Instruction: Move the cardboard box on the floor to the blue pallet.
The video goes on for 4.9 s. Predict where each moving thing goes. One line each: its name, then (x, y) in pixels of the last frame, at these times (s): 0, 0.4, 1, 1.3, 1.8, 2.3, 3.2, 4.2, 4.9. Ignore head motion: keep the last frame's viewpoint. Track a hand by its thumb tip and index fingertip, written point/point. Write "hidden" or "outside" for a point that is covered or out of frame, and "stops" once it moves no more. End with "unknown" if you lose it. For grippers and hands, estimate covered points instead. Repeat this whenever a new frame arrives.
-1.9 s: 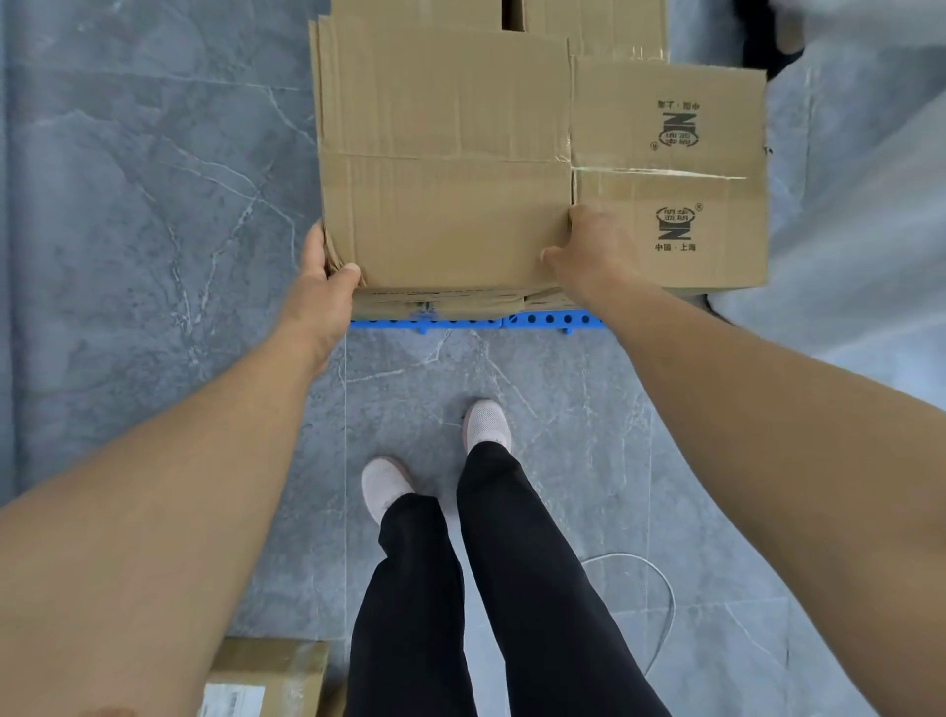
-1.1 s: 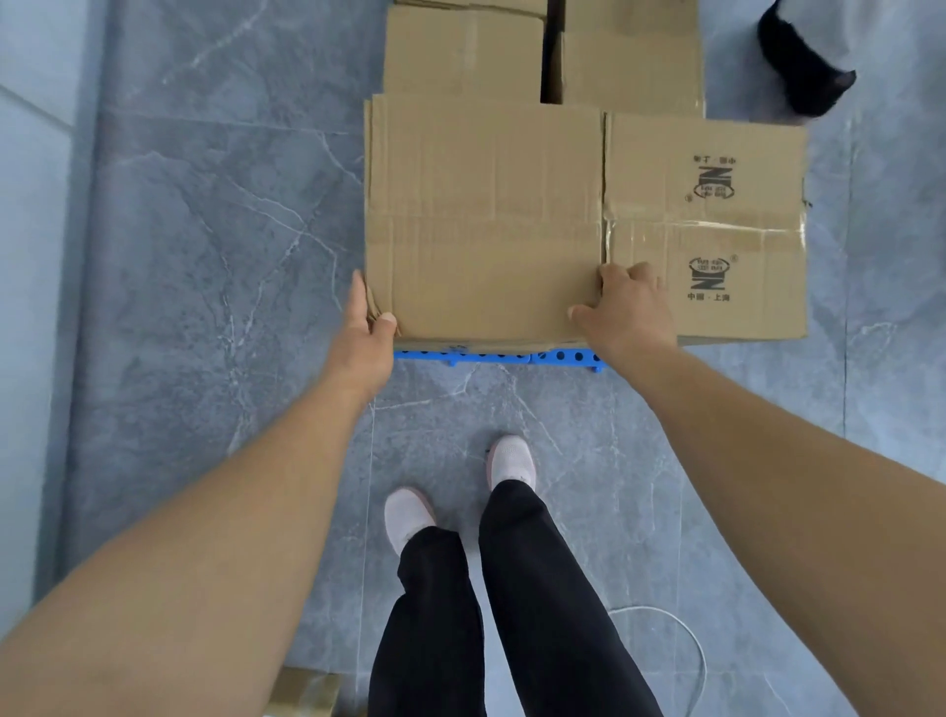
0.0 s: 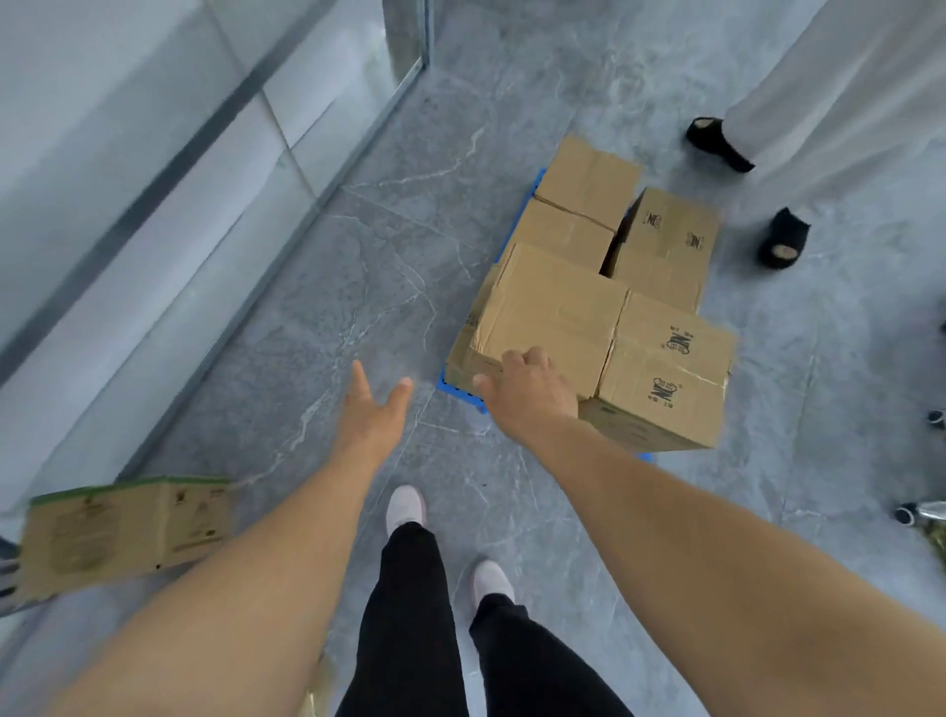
cardboard box with green stripe and black logos: (126, 535) (126, 535) (126, 535) (126, 535) (126, 535) (126, 535) (130, 532) (141, 520) (577, 414)
left hand: (405, 376)/(352, 357) (361, 511)/(283, 498) outside outside outside outside (27, 536)/(20, 556) outside (467, 493)/(460, 437)
right hand: (482, 371)/(507, 363) (423, 474)/(448, 425) outside/(135, 664) outside outside (44, 544)/(95, 513) (123, 497)/(153, 494) (198, 545)/(227, 531) (756, 542)/(747, 510)

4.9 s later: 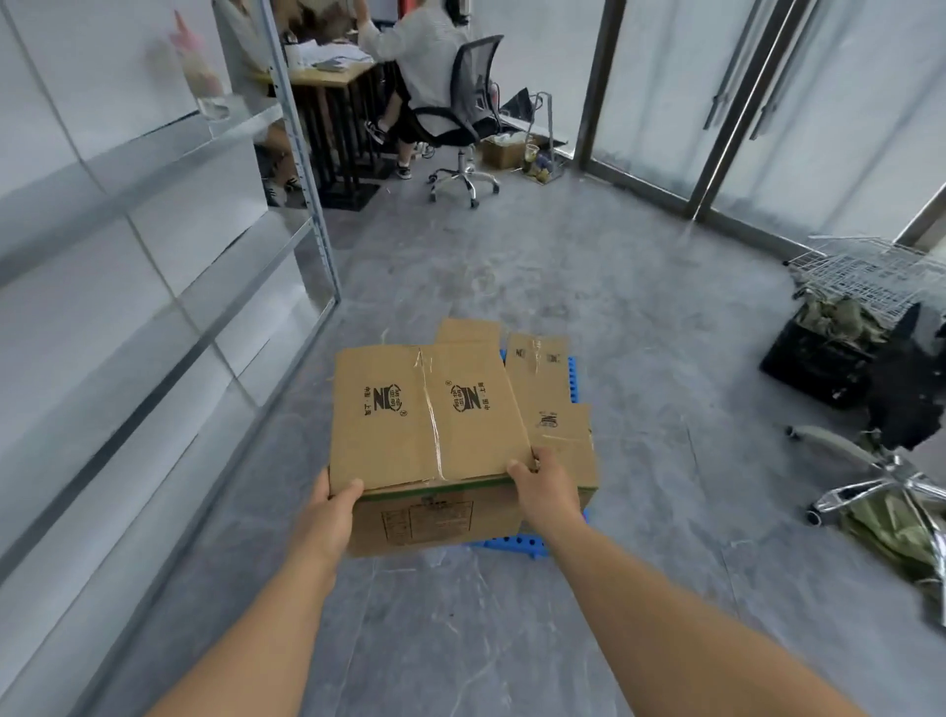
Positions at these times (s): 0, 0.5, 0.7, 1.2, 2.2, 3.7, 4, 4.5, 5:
cardboard box with green stripe and black logos: (429, 441) (535, 388) (557, 355) (623, 278) (638, 258) (546, 343) (540, 361) (540, 370) (541, 369)
left hand: (357, 480)/(351, 457) (485, 400)/(470, 386) (511, 362)/(495, 354) (586, 283)/(566, 277) (642, 276)/(615, 278) (583, 362)/(578, 372) (580, 381)/(575, 397) (578, 399)/(585, 421) (581, 408)/(587, 402)
right hand: (514, 456)/(518, 450) (614, 408)/(619, 405) (629, 371)/(636, 372) (690, 290)/(692, 290) (698, 249)/(692, 248) (578, 322)/(568, 321) (570, 339)/(561, 338) (572, 348)/(560, 346) (571, 350)/(560, 347)

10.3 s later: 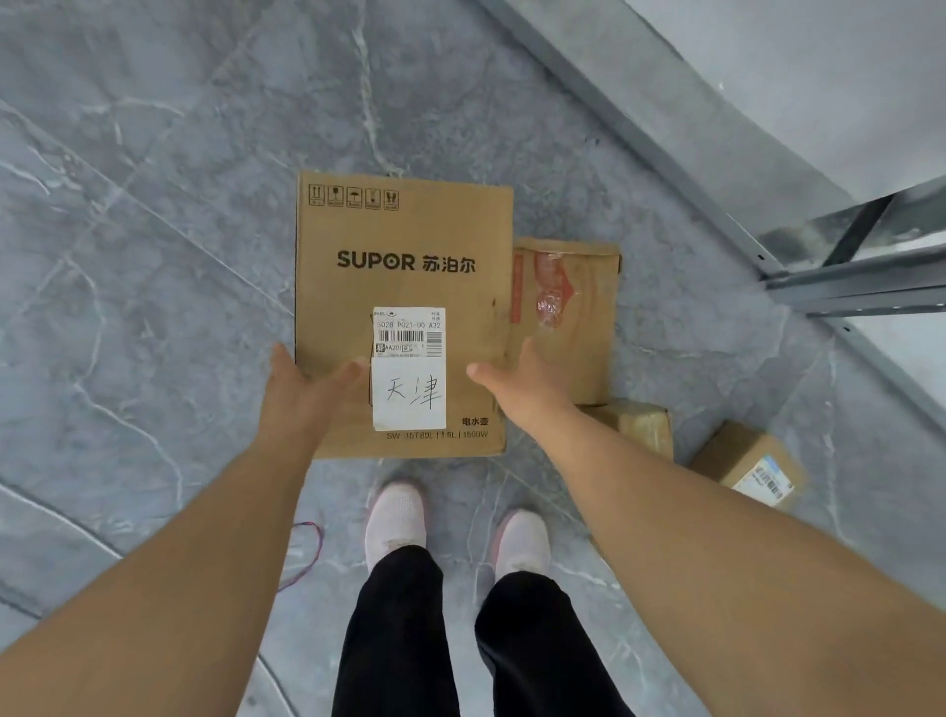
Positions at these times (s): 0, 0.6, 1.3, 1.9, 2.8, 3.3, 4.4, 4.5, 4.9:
SUPOR cardboard box with white label: (402, 316) (447, 334) outside hidden outside outside outside outside outside
left hand: (363, 360)/(299, 345) (390, 446)/(281, 370) unknown
right hand: (469, 363)/(511, 344) (592, 458)/(615, 374) unknown

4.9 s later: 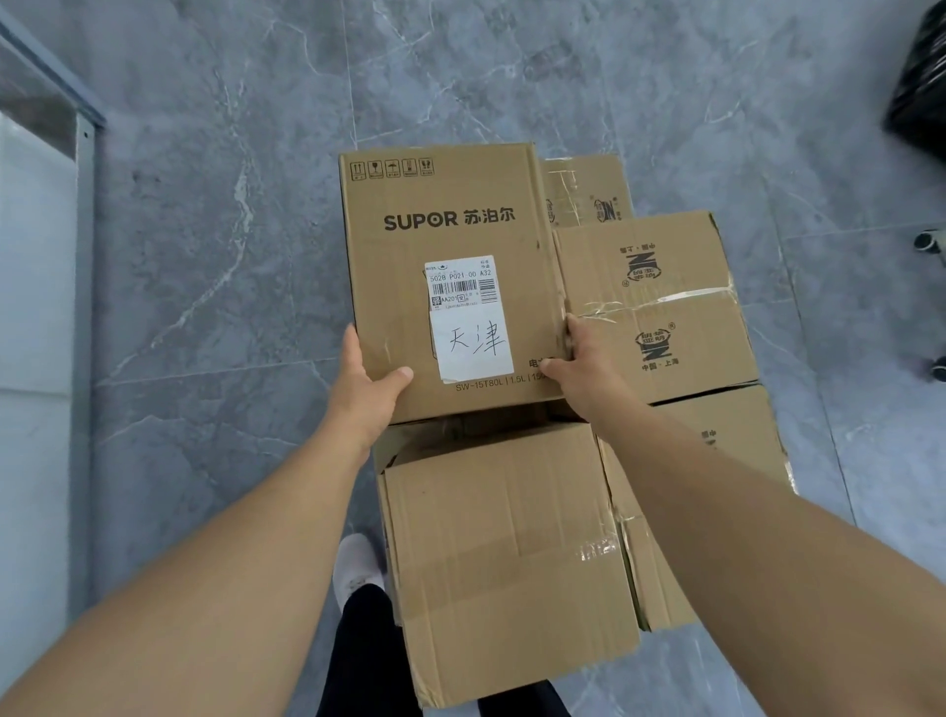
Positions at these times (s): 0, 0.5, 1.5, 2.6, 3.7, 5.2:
plain taped cardboard box: (510, 562) (510, 562) (509, 548) (490, 561) stops
left hand: (407, 365)/(353, 320) (407, 363)/(339, 325) (419, 495)/(361, 463) outside unknown
right hand: (543, 363)/(543, 326) (539, 356)/(566, 311) (585, 492)/(596, 475) outside unknown

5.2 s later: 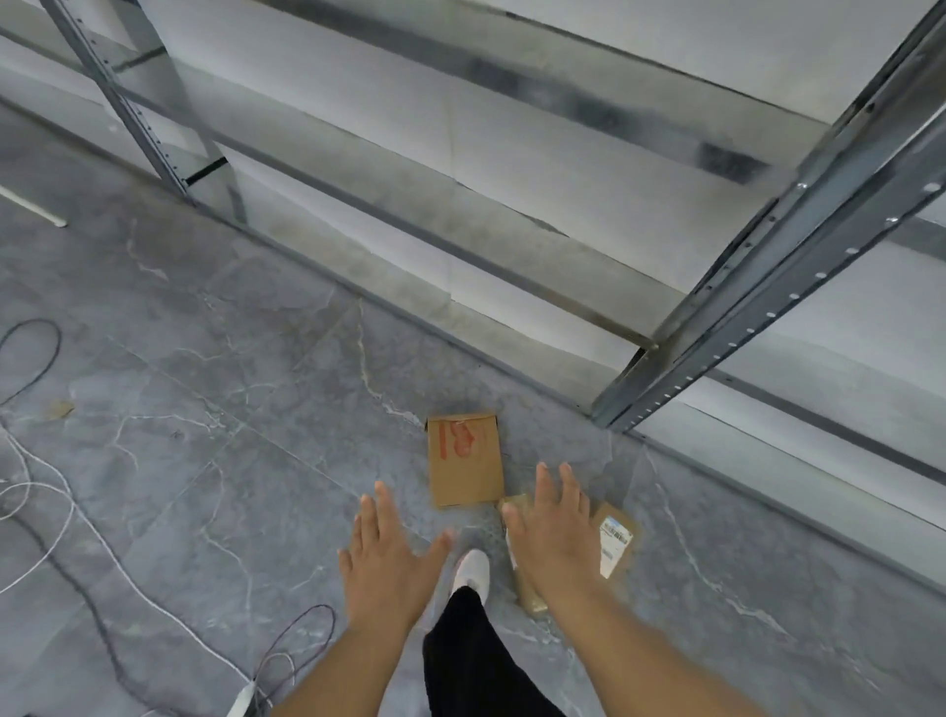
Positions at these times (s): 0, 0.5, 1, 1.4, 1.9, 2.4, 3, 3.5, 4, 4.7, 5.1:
flat cardboard box with red print: (464, 460) (464, 460) (464, 460) (459, 454) (463, 420) (531, 444) outside outside outside hidden hidden
left hand: (448, 521)/(371, 478) (438, 418)/(394, 392) (447, 456)/(415, 440) (446, 462)/(432, 462) (442, 431)/(432, 422) (475, 460)/(481, 414) (672, 691)/(718, 601) outside outside unknown
right hand: (508, 498)/(543, 457) (488, 418)/(519, 398) (481, 454)/(509, 440) (486, 467)/(498, 462) (501, 446)/(509, 439) (566, 511)/(597, 482) outside outside unknown

